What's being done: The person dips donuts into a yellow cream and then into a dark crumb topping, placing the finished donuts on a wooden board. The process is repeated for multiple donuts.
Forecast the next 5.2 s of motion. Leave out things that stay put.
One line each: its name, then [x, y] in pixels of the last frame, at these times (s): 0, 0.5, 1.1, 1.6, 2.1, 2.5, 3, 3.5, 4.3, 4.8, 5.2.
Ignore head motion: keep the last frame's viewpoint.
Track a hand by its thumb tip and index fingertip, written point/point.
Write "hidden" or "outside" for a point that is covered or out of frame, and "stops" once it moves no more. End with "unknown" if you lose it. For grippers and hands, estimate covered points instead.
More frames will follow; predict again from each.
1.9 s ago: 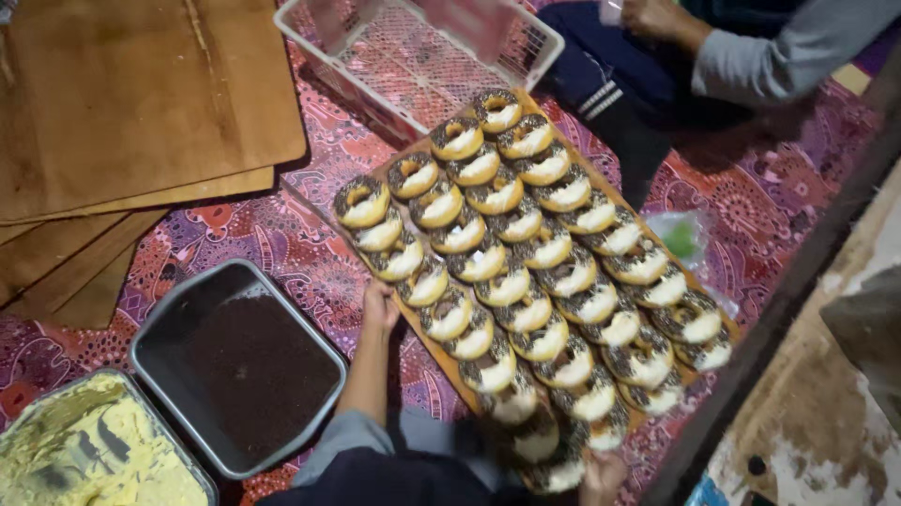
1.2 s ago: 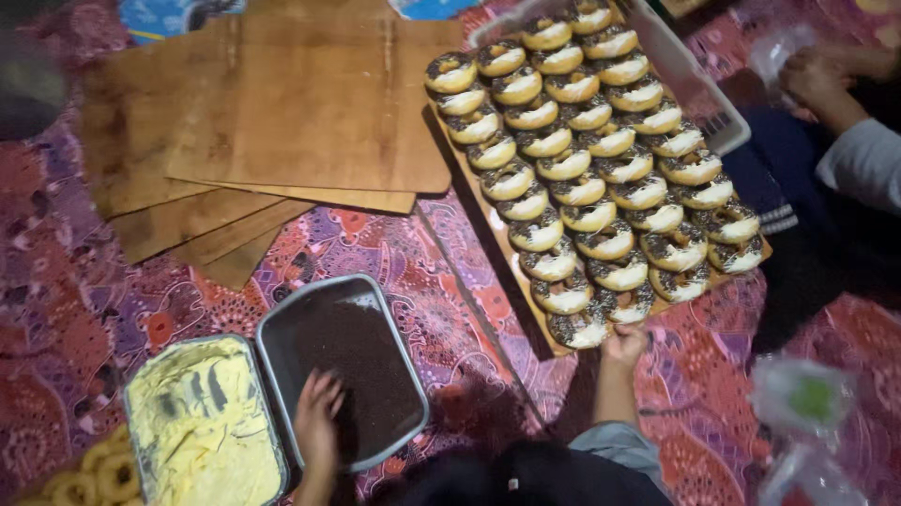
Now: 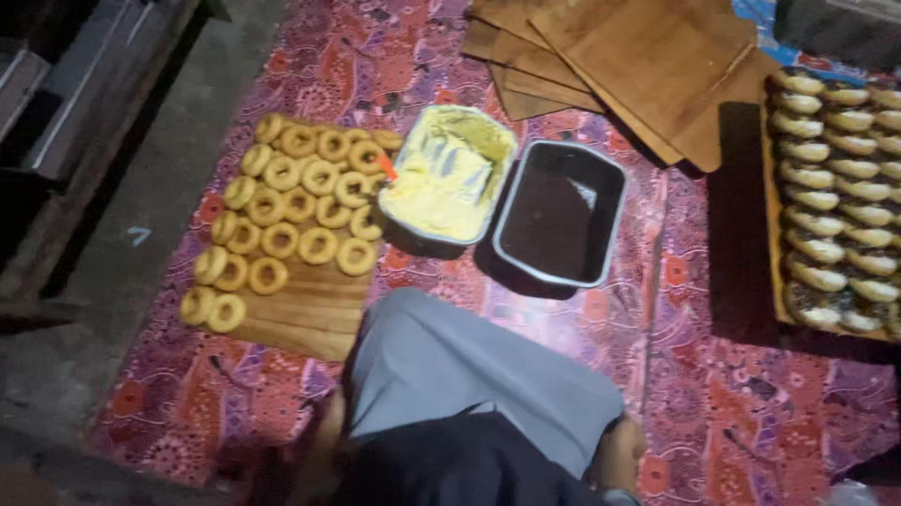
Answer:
wooden board of plain donuts: [293, 236] [300, 257] [295, 221] [331, 214] [395, 256] [528, 296] [629, 348] [692, 388] [704, 341] [685, 362] [679, 322]
ring donut: [356, 256] [356, 256] [353, 190] [374, 153] [484, 213] [637, 326] [721, 391] [790, 409] [799, 354] stops
ring donut: [197, 305] [197, 305] [139, 268] [221, 302] [243, 320] [405, 330] [535, 378] [630, 483] [647, 435] stops
ring donut: [227, 312] [227, 312] [177, 272] [252, 292] [296, 327] [446, 357] [574, 406] [672, 489] [695, 440] stops
ring donut: [211, 264] [211, 264] [166, 226] [230, 257] [266, 256] [437, 269] [557, 326] [620, 434] [633, 394] stops
ring donut: [232, 271] [232, 271] [191, 232] [252, 256] [299, 268] [461, 294] [572, 348] [641, 443] [653, 399] stops
ring donut: [224, 226] [224, 226] [188, 192] [233, 199] [283, 206] [465, 224] [580, 284] [621, 382] [629, 347] stops
ring donut: [244, 235] [244, 235] [213, 199] [261, 209] [313, 219] [484, 246] [592, 305] [640, 393] [648, 354] stops
left hand: [348, 350]/[363, 341] [300, 352]/[323, 336] [294, 303]/[301, 300] [205, 269]/[224, 281] [194, 291]/[233, 297] [372, 276]/[396, 276] [509, 332]/[513, 345] [607, 474]/[605, 481] [471, 298]/[456, 304] [465, 325]/[453, 323] [493, 328]/[487, 323]
right hand: [645, 406]/[634, 405] [489, 322]/[481, 318] [344, 271]/[340, 264] [407, 231]/[400, 223] [519, 335]/[505, 308] [624, 456]/[616, 409] outside/[705, 467] outside/[684, 499] [725, 453]/[698, 454] [721, 480]/[699, 474] [772, 425]/[759, 441]

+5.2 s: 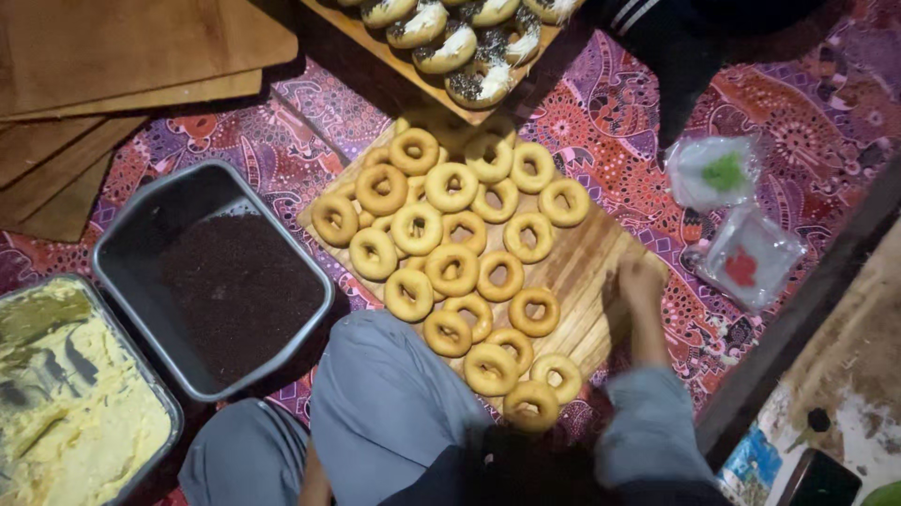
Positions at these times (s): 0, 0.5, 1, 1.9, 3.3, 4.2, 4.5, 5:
ring donut: [565, 202] [543, 167] [181, 475] outside [141, 372] [620, 321] [540, 361] [540, 361]
ring donut: hidden hidden [292, 391] [184, 474] [221, 451] [292, 402] [316, 408] [283, 295]
left hand: [343, 430]/[338, 421] [340, 431]/[328, 413] [250, 400]/[234, 393] outside/[136, 484] [152, 482]/[179, 442] [232, 421]/[274, 384] [253, 410]/[282, 393] [145, 490]/[171, 464]
right hand: [619, 252]/[623, 270] [518, 160]/[547, 141] [283, 350]/[281, 350] outside [267, 319]/[262, 304] [642, 288]/[628, 280] [412, 295]/[397, 302] [267, 310]/[265, 295]

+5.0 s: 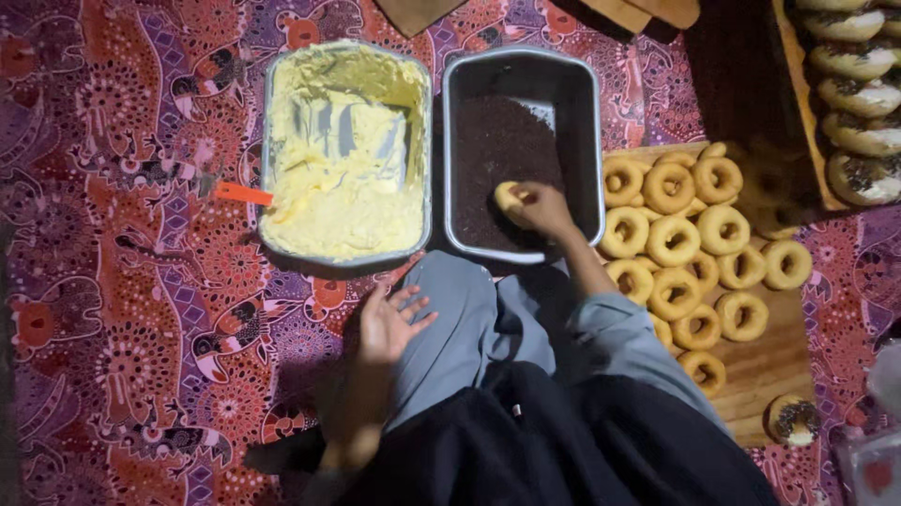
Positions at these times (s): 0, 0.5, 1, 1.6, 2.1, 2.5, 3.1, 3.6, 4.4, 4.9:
ring donut: [512, 200] [697, 309] [745, 427] [745, 399] stops
ring donut: [692, 438] [692, 438] [692, 438] [747, 415] [553, 314] [306, 241] [300, 245] [328, 216] [328, 272] [397, 242]
ring donut: [671, 428] [671, 428] [671, 428] [565, 356] [487, 302] [373, 271] [361, 268] [364, 258] [349, 261] [396, 248]
left hand: [379, 280]/[396, 273] [476, 286]/[461, 256] [483, 292]/[471, 270] [480, 305]/[471, 283] [476, 302]/[486, 282] [324, 281]/[330, 257] [302, 276]/[322, 253] [305, 273]/[323, 249] [302, 271]/[322, 246] [353, 238]/[382, 220]
right hand: [518, 206]/[519, 193] [732, 323]/[724, 310] [798, 464]/[764, 440] [697, 392]/[721, 397] [552, 297]/[553, 281] [353, 253]/[347, 218] [340, 259]/[329, 236] [349, 244]/[337, 209] [361, 282]/[341, 252] [428, 280]/[410, 241]

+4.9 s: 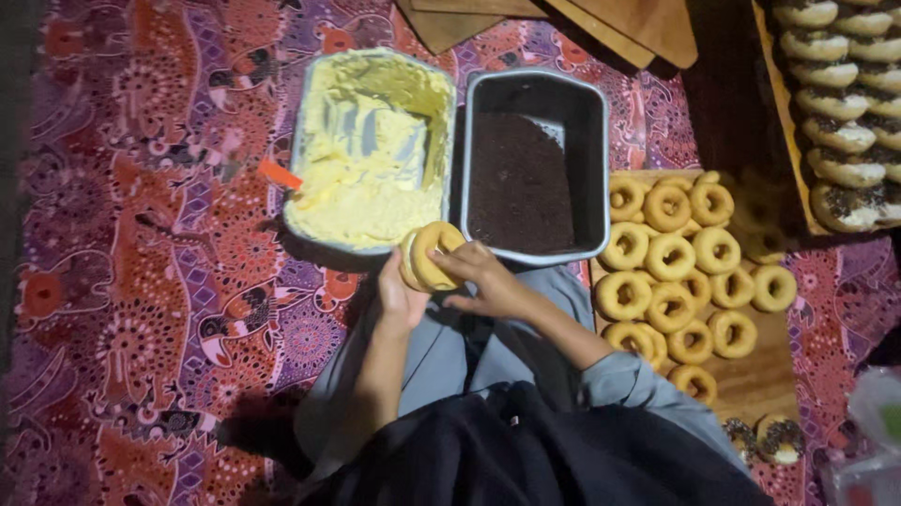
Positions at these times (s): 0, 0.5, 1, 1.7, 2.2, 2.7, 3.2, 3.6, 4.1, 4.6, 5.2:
ring donut: [438, 254] [525, 207] [713, 439] [700, 442] stops
ring donut: [420, 264] [436, 285] [437, 278] [477, 299] [524, 200] [616, 289] [654, 448] stops
ring donut: [628, 344] [628, 344] [628, 344] [628, 344] [628, 344] [628, 344] [628, 344] [628, 344] [622, 344] [376, 208] [335, 249]
ring donut: [649, 346] [649, 346] [649, 346] [649, 346] [649, 346] [649, 346] [649, 346] [649, 346] [589, 340] [354, 282] [342, 278]
left hand: [391, 249]/[419, 234] [405, 275]/[433, 265] [407, 269]/[433, 258] [450, 280]/[482, 280] [444, 260]/[462, 258] [451, 261]/[468, 260] [450, 255]/[467, 254] [452, 259]/[468, 259] [495, 313]/[521, 306] [323, 279]/[346, 267] [317, 277]/[338, 257]
right hand: [462, 293]/[449, 255] [532, 223]/[528, 205] [732, 452]/[738, 440] [704, 357]/[710, 356] [535, 199]/[538, 187] [641, 302]/[632, 286] [680, 472]/[676, 456] [661, 404]/[715, 422] [611, 345]/[618, 322] [383, 225]/[380, 201] [365, 265]/[350, 245]

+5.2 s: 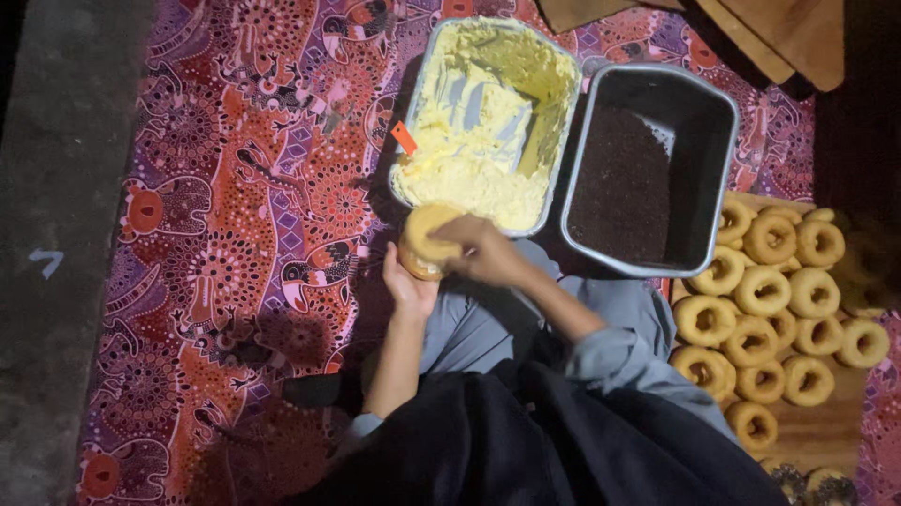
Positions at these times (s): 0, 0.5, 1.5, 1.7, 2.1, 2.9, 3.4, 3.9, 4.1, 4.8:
ring donut: [434, 232] [509, 223] [652, 256] [727, 362] [690, 451] [691, 456] stops
ring donut: [422, 257] [462, 253] [512, 278] [505, 268] [523, 271] [595, 218] [746, 384] [693, 421] stops
ring donut: [697, 370] [697, 370] [697, 370] [697, 370] [697, 370] [697, 370] [697, 370] [697, 370] [697, 370] [721, 345]
ring donut: [718, 375] [718, 375] [718, 375] [718, 375] [718, 375] [718, 375] [718, 375] [718, 375] [718, 375] [702, 326]
left hand: [390, 249]/[413, 232] [425, 229]/[457, 222] [483, 257]/[512, 255] [478, 250]/[507, 246] [496, 262]/[523, 253] [498, 269]/[515, 264] [500, 261]/[518, 257] [505, 266]/[523, 262] [505, 267]/[524, 263] [522, 287]/[530, 273]
right hand: [452, 250]/[442, 228] [505, 265]/[501, 231] [680, 264]/[666, 242] [738, 390]/[747, 368] [710, 476]/[724, 468] [597, 219]/[600, 207] [772, 407]/[763, 385] [711, 442]/[720, 442] [774, 458]/[782, 464] [706, 346]/[741, 338]

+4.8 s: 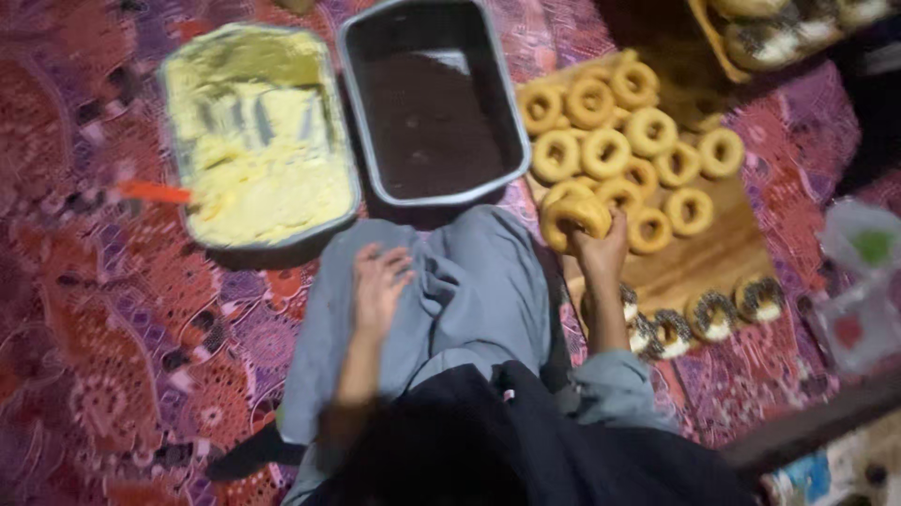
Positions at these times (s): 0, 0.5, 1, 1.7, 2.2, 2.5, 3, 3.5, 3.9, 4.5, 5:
ring donut: [579, 219] [293, 255] [256, 235] [265, 256] [322, 228] [351, 215] [430, 160] [649, 247] [659, 304] [640, 316] [640, 316]
ring donut: [562, 211] [295, 285] [280, 275] [275, 268] [339, 251] [352, 235] [380, 256] [361, 248] [360, 248] [455, 148] [483, 169]
left hand: [368, 263]/[377, 245] [265, 279]/[274, 260] [238, 285]/[255, 258] [238, 274]/[261, 241] [315, 262]/[333, 234] [318, 240]/[342, 214] [353, 267]/[376, 246] [331, 258]/[352, 233] [332, 259]/[353, 229] [349, 261]/[364, 250] [339, 259]/[355, 243]
right hand: [567, 228]/[596, 204] [314, 270]/[304, 247] [268, 251]/[254, 229] [307, 257]/[270, 241] [350, 247]/[330, 221] [389, 241]/[366, 210] [443, 182]/[431, 171] [671, 271]/[681, 255] [681, 317]/[691, 311] [465, 149]/[458, 134] [509, 152]/[493, 144]

